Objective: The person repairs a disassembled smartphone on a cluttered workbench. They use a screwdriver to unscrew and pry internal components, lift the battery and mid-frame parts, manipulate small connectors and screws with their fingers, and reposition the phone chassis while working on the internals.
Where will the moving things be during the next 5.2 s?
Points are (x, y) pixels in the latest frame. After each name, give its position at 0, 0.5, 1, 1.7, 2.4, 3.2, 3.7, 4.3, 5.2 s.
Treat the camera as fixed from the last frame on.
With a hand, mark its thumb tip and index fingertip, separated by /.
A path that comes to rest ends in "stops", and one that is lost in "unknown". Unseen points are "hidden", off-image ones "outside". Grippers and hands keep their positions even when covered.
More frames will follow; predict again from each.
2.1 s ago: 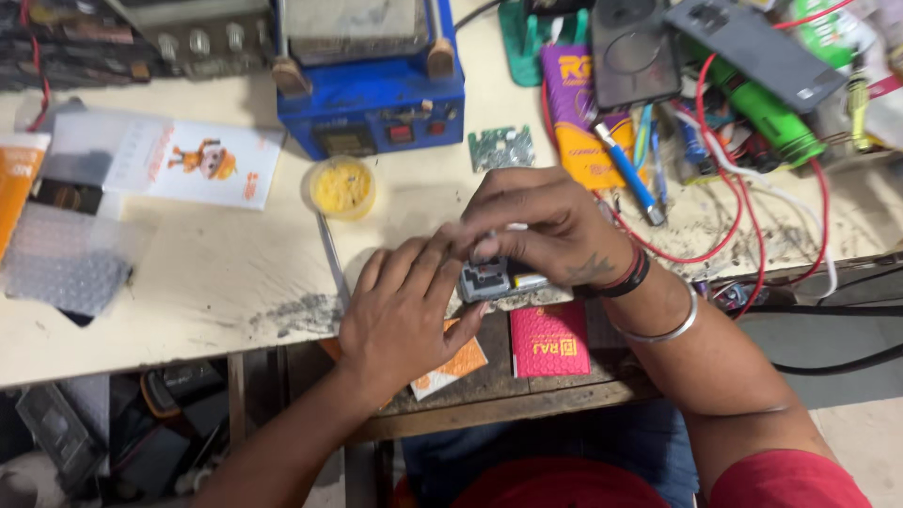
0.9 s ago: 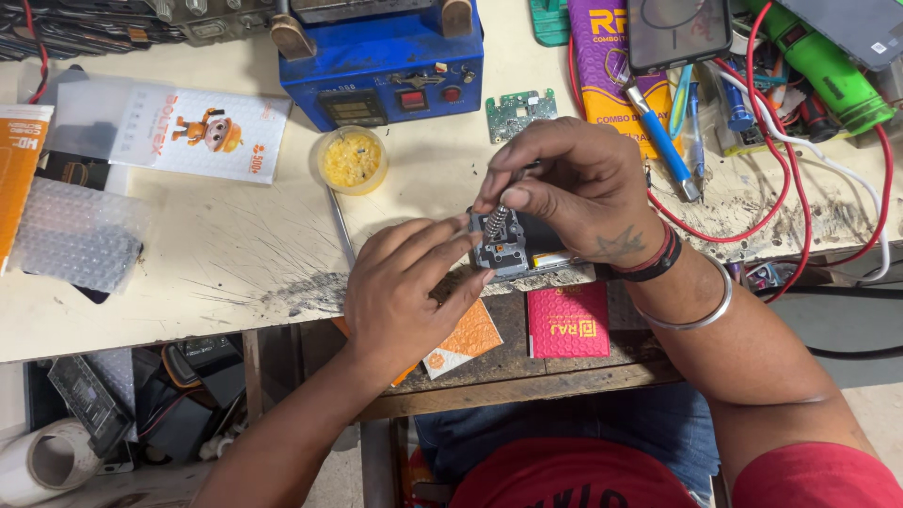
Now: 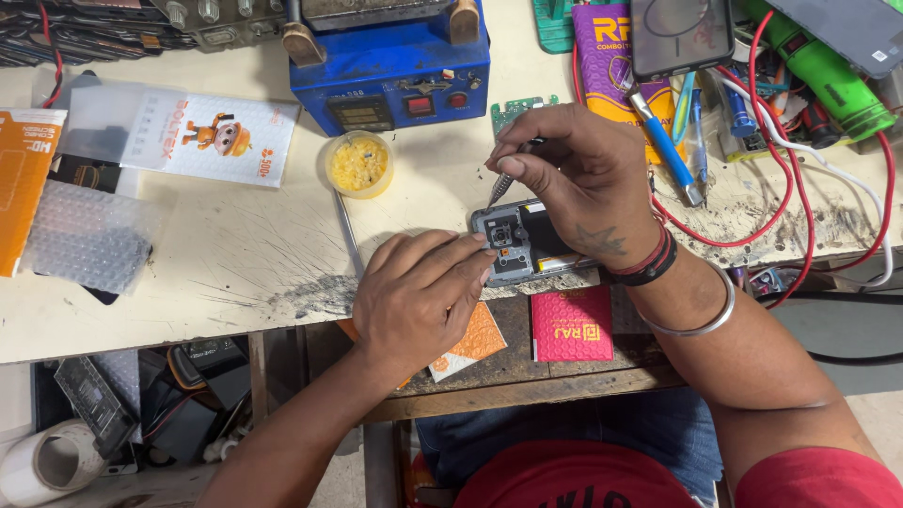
metal precision screwdriver: (512, 169) (511, 172) (509, 177) (504, 176) hidden hidden (506, 182) (499, 201) (498, 200)
right hand: (504, 164)/(510, 141) (501, 163)/(507, 151) (501, 168)/(506, 154) (488, 187)/(486, 149) (490, 208)/(479, 183) (492, 208)/(476, 181) (500, 192)/(481, 160) (497, 210)/(484, 178) (492, 216)/(477, 180)

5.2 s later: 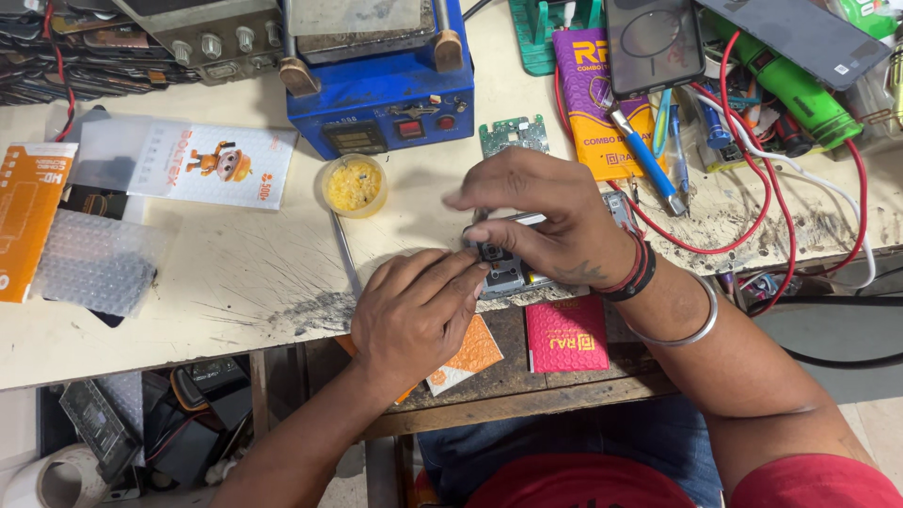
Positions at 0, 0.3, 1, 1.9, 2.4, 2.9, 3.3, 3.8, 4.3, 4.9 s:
metal precision screwdriver: (480, 216) (484, 204) hidden hidden hidden hidden hidden hidden (486, 199) (494, 188)
left hand: (477, 289)/(482, 265) (477, 289)/(482, 265) (478, 289)/(482, 265) (479, 290)/(482, 266) (477, 291)/(482, 267) (479, 289)/(481, 265) (478, 290)/(482, 266) (478, 290)/(483, 266) (476, 293)/(481, 267) (464, 273)/(464, 253)
right hand: (475, 231)/(458, 198) (477, 222)/(455, 187) (475, 233)/(462, 203) (475, 235)/(463, 206) (476, 232)/(465, 202) (475, 241)/(463, 212) (476, 239)/(459, 202) (476, 226)/(460, 195) (474, 217)/(457, 177) (480, 198)/(473, 141)

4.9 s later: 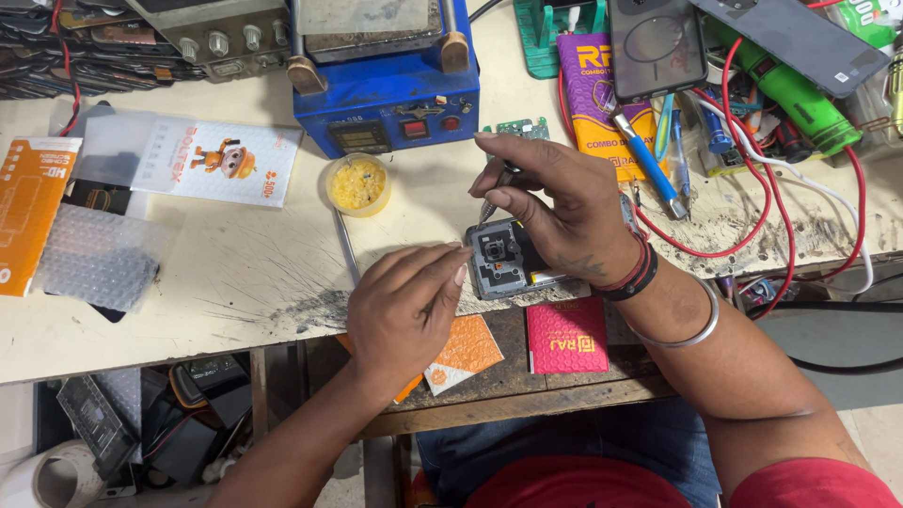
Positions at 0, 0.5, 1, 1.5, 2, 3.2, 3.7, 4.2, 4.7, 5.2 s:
metal precision screwdriver: (498, 186) (498, 187) (499, 186) (499, 185) (501, 185) (519, 171) (586, 132) (574, 131) (581, 132) (556, 200)
opened gray smartphone: (536, 254) (536, 254) (537, 254) (537, 254) (537, 254) (542, 252) (558, 250) (558, 250) (558, 250) (549, 256)
left hand: (466, 271)/(466, 251) (465, 268)/(466, 251) (465, 269)/(466, 253) (467, 270)/(467, 255) (468, 273)/(466, 257) (469, 270)/(468, 256) (468, 248)/(467, 229) (480, 220)/(507, 190) (492, 232)/(490, 194) (500, 329)/(461, 222)
right hand: (484, 196)/(478, 139) (483, 195)/(477, 147) (485, 194)/(481, 149) (486, 191)/(481, 149) (485, 191)/(480, 150) (504, 172)/(511, 127) (597, 121)/(636, 93) (601, 113)/(640, 87) (597, 114)/(637, 81) (522, 217)/(547, 199)

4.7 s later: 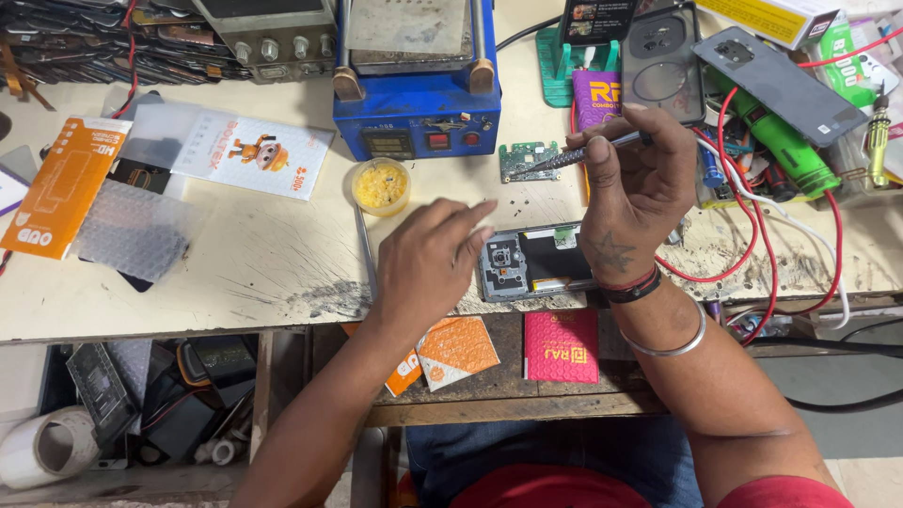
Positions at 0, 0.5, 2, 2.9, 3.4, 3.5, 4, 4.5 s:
metal precision screwdriver: (576, 155) (550, 211) (476, 286) hidden hidden hidden hidden hidden
opened gray smartphone: (552, 260) (541, 264) (516, 256) (513, 240) (535, 231) (476, 251) stops
left hand: (492, 237)/(493, 204) (492, 326)/(466, 226) (466, 309)/(446, 235) (458, 311)/(445, 238) (456, 312)/(446, 245) (458, 312)/(445, 242) stops
right hand: (590, 141)/(626, 116) (519, 224)/(542, 209) (510, 289)/(482, 282) (474, 312)/(481, 301) (474, 302)/(470, 294) (475, 302)/(479, 291) (467, 313)/(472, 296) (482, 314)/(484, 296)

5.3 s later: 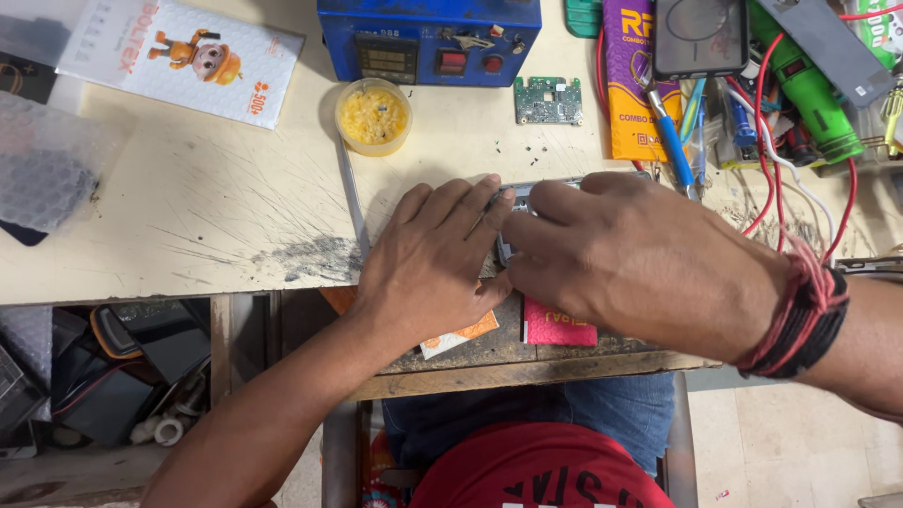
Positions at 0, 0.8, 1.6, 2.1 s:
opened gray smartphone: (525, 198) (564, 220) (558, 202) (554, 210)
left hand: (507, 279)/(499, 193) (513, 279)/(507, 221) stops
right hand: (562, 285)/(558, 264) (610, 259)/(569, 237) (576, 284)/(573, 272) (579, 292)/(573, 275)

